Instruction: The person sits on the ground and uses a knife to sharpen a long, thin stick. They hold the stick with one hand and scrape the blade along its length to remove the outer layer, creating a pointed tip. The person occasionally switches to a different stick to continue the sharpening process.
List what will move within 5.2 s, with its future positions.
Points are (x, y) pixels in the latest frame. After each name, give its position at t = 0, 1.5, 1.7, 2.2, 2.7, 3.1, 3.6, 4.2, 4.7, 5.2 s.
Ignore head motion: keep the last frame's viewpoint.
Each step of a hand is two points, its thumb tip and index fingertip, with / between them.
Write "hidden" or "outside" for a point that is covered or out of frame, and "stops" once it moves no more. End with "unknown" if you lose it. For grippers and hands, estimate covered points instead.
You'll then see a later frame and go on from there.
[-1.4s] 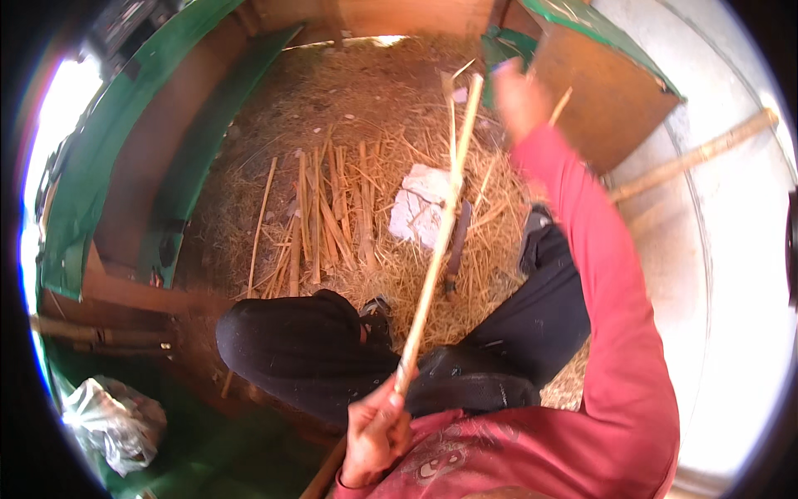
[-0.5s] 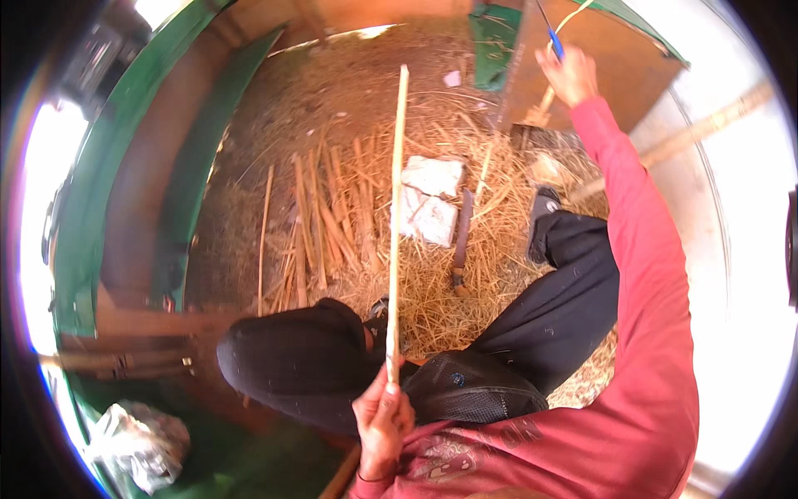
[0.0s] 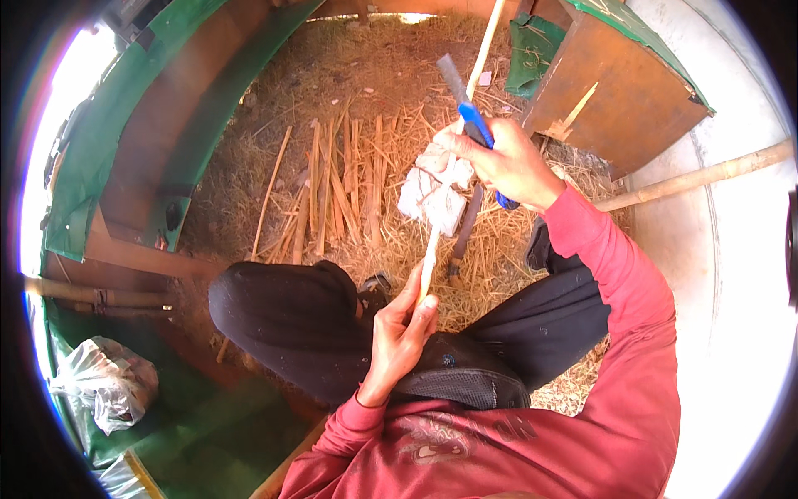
long thin bamboo stick: (454, 162) (374, 187) (316, 212) (352, 187) (419, 218) (369, 184) (390, 188) (356, 183) (316, 203) (358, 208)
blue utility knife: (475, 125) (420, 211) (482, 127) (397, 249) (501, 95) (401, 242) (434, 135) (393, 276) (529, 69) (409, 181)
left hand: (434, 300)/(421, 262) (367, 281)/(387, 294) (327, 299)/(351, 306) (362, 279)/(386, 292) (415, 336)/(432, 353) (378, 292)/(401, 302) (374, 301)/(399, 316) (363, 302)/(384, 311) (332, 314)/(357, 326) (368, 314)/(389, 327)
right hand: (446, 141)/(443, 151) (428, 203)/(437, 191) (481, 140)/(489, 136) (407, 256)/(403, 228) (486, 110)/(505, 113) (402, 256)/(408, 228) (437, 143)/(444, 128) (397, 284)/(399, 261) (508, 66)/(518, 68) (429, 182)/(436, 168)

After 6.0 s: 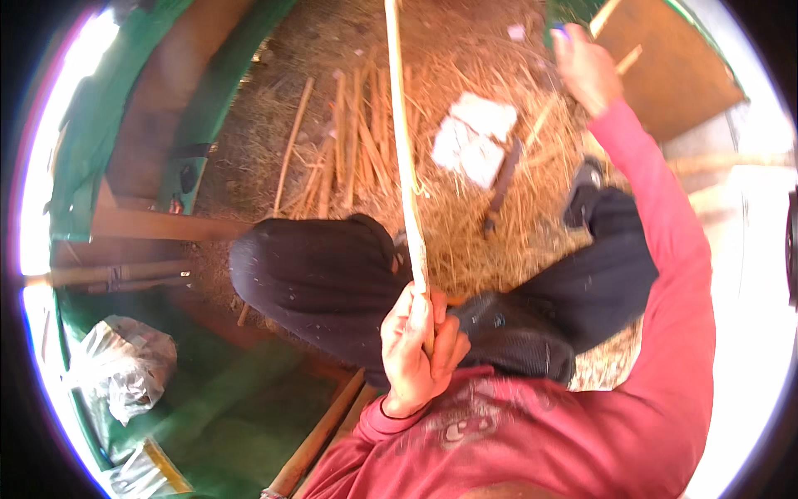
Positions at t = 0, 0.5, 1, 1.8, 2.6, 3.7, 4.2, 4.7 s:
long thin bamboo stick: (405, 162) (420, 138) (380, 138) (419, 109) (476, 105) (417, 99) (458, 113) (425, 127)
blue utility knife: (560, 34) (449, 223) (465, 195) (543, 37) (508, 136) (484, 186) (539, 55) (456, 191)
left hand: (410, 297)/(432, 314) (433, 264)/(449, 275) (402, 260)/(423, 269) (423, 305)/(442, 317) (453, 290)/(466, 307) (404, 260)/(430, 293) (430, 278)/(450, 323) (409, 256)/(434, 302)
right hand: (555, 31)/(562, 45) (460, 233)/(457, 207) (463, 215)/(470, 184) (540, 40)/(552, 52) (503, 142)/(486, 118) (481, 195)/(486, 179) (528, 62)/(540, 66) (454, 185)/(472, 166)

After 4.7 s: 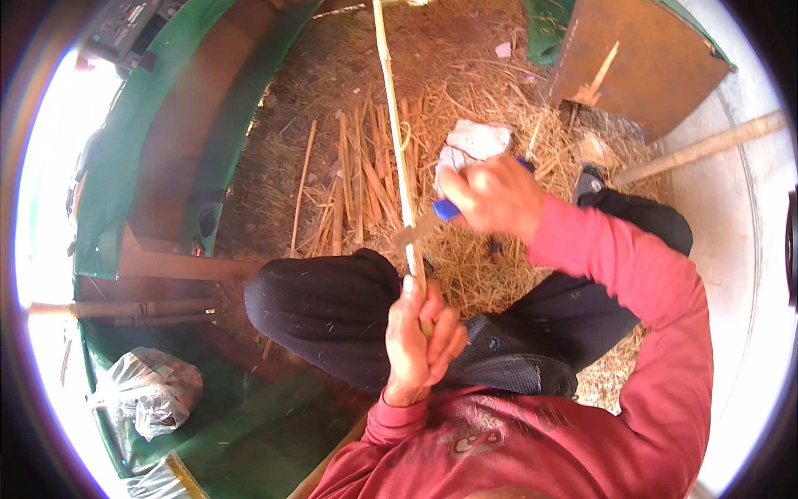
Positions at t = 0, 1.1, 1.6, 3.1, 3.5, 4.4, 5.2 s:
long thin bamboo stick: (399, 156) (384, 153) (405, 140) (454, 155) (392, 145) (414, 139) (431, 181)
blue utility knife: (443, 210) (440, 175) (450, 165) (581, 20) (429, 146) (434, 144) (495, 74)
left hand: (400, 276)/(426, 317) (397, 281)/(428, 322) (418, 285)/(443, 327) (456, 323)/(473, 361) (396, 285)/(417, 329) (401, 281)/(418, 324) (401, 295)/(445, 309)
right hand: (440, 205)/(454, 184) (459, 167)/(464, 157) (451, 167)/(462, 157) (562, 28)/(573, 41) (451, 157)/(461, 137) (451, 154)/(457, 141) (489, 79)/(499, 92)

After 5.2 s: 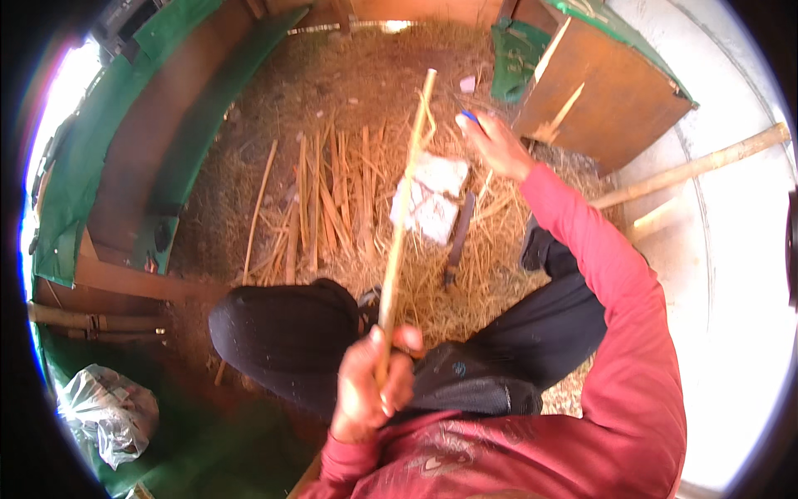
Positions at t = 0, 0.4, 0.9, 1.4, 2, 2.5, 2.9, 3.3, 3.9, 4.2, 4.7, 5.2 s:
long thin bamboo stick: (401, 218) (358, 100) (430, 155) (426, 104) (427, 100) (440, 102) (442, 92) (431, 100) (434, 107) (423, 108) (411, 106) (426, 115)
blue utility knife: (470, 119) (457, 304) stops
machete: (460, 235) (460, 235) (471, 172) (489, 132) (459, 121) (464, 110) (472, 101) (462, 118) (461, 146) (455, 124) (457, 148) (504, 162)
left hand: (370, 328)/(413, 341) (274, 128)/(306, 157) (378, 111)/(400, 156) (375, 51)/(399, 99) (400, 37)/(411, 82) (413, 41)/(435, 83) (452, 42)/(438, 68) (416, 33)/(421, 61) (415, 40)/(416, 68) (393, 40)/(397, 68) (363, 44)/(371, 74) (368, 24)/(378, 48)
right hand: (458, 119)/(466, 132) (439, 274)/(455, 282) (452, 273)/(462, 284) (492, 223)/(489, 235) (471, 186)/(469, 188) (466, 189)/(469, 194) (470, 189)/(470, 198) (455, 187)/(457, 190) (454, 210)/(461, 216) (455, 180)/(455, 192) (457, 195)/(455, 205) (496, 212)/(487, 225)

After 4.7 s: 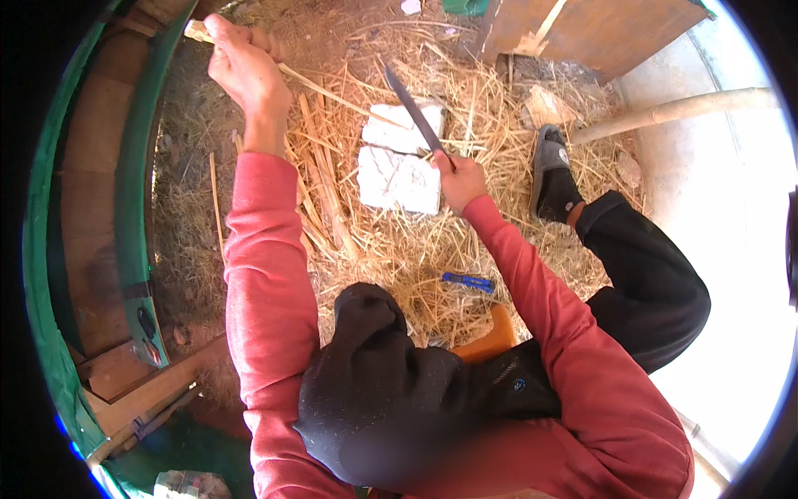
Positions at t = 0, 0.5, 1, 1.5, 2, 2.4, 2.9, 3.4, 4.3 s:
long thin bamboo stick: (312, 85) (342, 88) (437, 71) (451, 106) stops
machete: (419, 119) (538, 118) (595, 79) (459, 134) (384, 185) (391, 179) (357, 177) (381, 173) (434, 200)
wide split bamboo stick: hidden hidden hidden (254, 193) (254, 193) (254, 193) (254, 193) (265, 194) (128, 218)
left hand: (208, 22)/(242, 56) outside/(238, 13) outside (346, 239)/(328, 237) (366, 228)/(341, 223) (345, 215)/(333, 213) (308, 242)/(301, 241) (312, 252)/(301, 255) (166, 326)/(146, 310)
right hand: (437, 155)/(437, 166) (494, 165)/(486, 182) (534, 135)/(522, 148) (464, 172)/(461, 177) (443, 208)/(446, 211) (453, 199)/(447, 204) (444, 193)/(439, 194) (452, 196)/(452, 193) (487, 279)/(495, 268)

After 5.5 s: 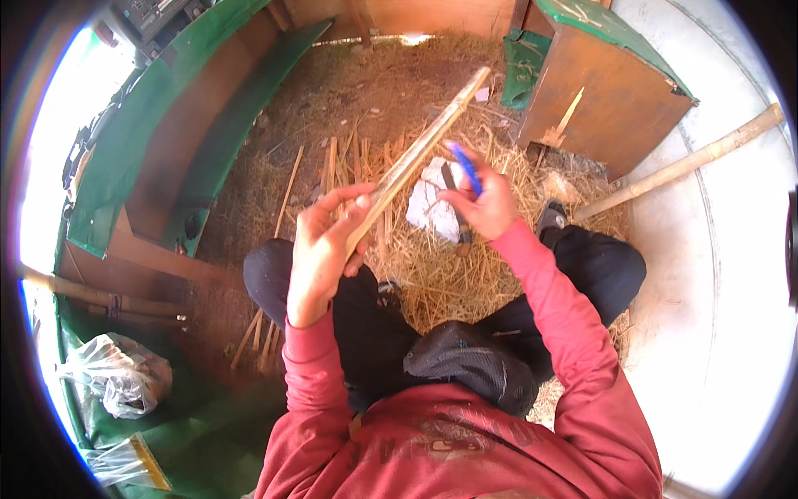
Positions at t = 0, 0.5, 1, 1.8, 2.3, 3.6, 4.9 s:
blue utility knife: (465, 167) (436, 187) (442, 184) (438, 199) (424, 210) (437, 216) (423, 218)
wide split bamboo stick: (418, 156) (413, 159) (420, 167) (424, 191) (415, 200) (414, 205) (411, 206)
left hand: (367, 201)/(374, 194) (422, 181)/(408, 138) (401, 165)/(401, 144) (391, 190)/(384, 174) (378, 197)/(372, 180) (373, 205)/(367, 193) (372, 209)/(363, 201)
right hand: (444, 193)/(449, 159) (425, 200)/(427, 197) (430, 199)/(435, 191) (431, 242)/(437, 209) (413, 243)/(424, 232) (430, 242)/(440, 242) (423, 239)/(432, 236)

